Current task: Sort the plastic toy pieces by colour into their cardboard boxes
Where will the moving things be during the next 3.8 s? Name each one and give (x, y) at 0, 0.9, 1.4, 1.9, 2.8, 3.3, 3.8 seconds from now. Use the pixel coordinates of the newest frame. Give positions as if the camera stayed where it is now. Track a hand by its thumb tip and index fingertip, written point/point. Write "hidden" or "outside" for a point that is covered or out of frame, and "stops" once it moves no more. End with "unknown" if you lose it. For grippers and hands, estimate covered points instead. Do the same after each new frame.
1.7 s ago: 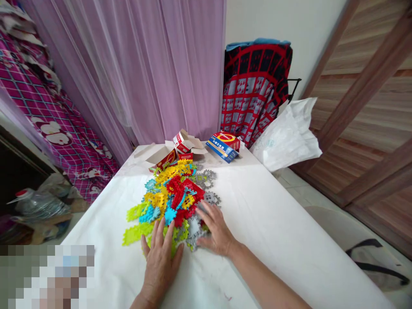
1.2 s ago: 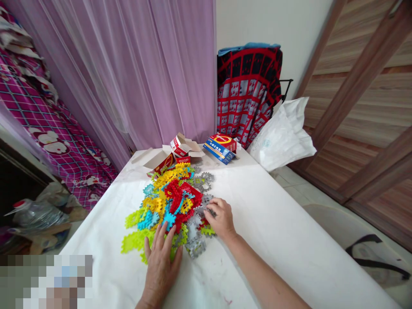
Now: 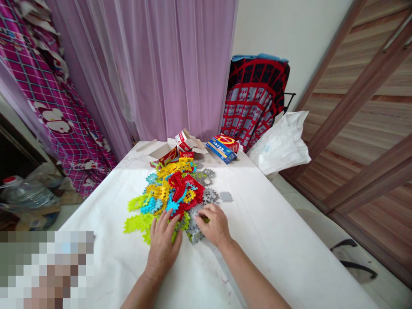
grey square toy piece: (226, 197) (226, 197) (226, 193) (225, 194) (235, 194) stops
grey square toy piece: (204, 216) (229, 210) (229, 193) (226, 194) (236, 193) stops
right hand: (197, 216)/(197, 216) (233, 217)/(228, 204) (230, 201)/(228, 191) (227, 202)/(224, 192) (236, 200)/(233, 192) (237, 201)/(232, 189) (230, 198)/(239, 187)

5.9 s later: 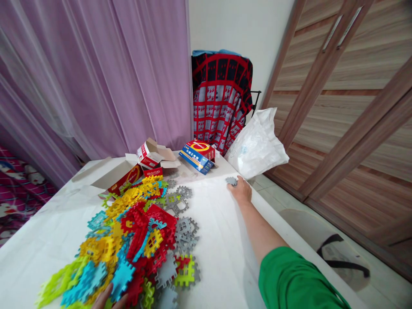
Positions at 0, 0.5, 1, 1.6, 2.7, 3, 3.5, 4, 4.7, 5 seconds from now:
pile of colourful plastic toy pieces: (135, 240) (135, 240) (135, 240) (135, 240) (139, 244) (143, 240) (145, 248) (144, 254) (139, 252) (131, 255)
right hand: (230, 184)/(237, 177) (230, 184)/(235, 177) (230, 184)/(237, 178) (240, 197)/(242, 190) (207, 258)/(200, 249) (204, 256)/(199, 249) (202, 259)/(197, 253) (201, 260)/(196, 254) (172, 274)/(167, 255) (173, 228)/(167, 220)

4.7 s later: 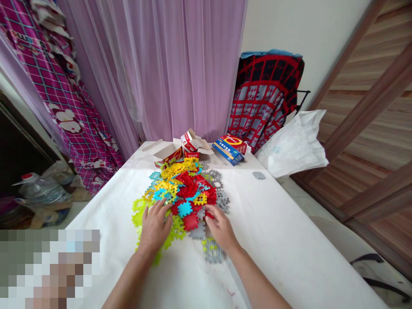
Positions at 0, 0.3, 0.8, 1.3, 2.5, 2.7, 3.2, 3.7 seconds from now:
left hand: (169, 215)/(173, 206) (169, 214)/(172, 208) (168, 210)/(169, 204) (167, 211)/(168, 205) (150, 207)/(149, 203) stops
right hand: (207, 217)/(204, 206) (209, 191)/(204, 186) (181, 191)/(182, 189) (215, 180)/(212, 183) (216, 190)/(214, 190) (223, 185)/(220, 187) (217, 189)/(212, 189) (214, 194)/(209, 194)

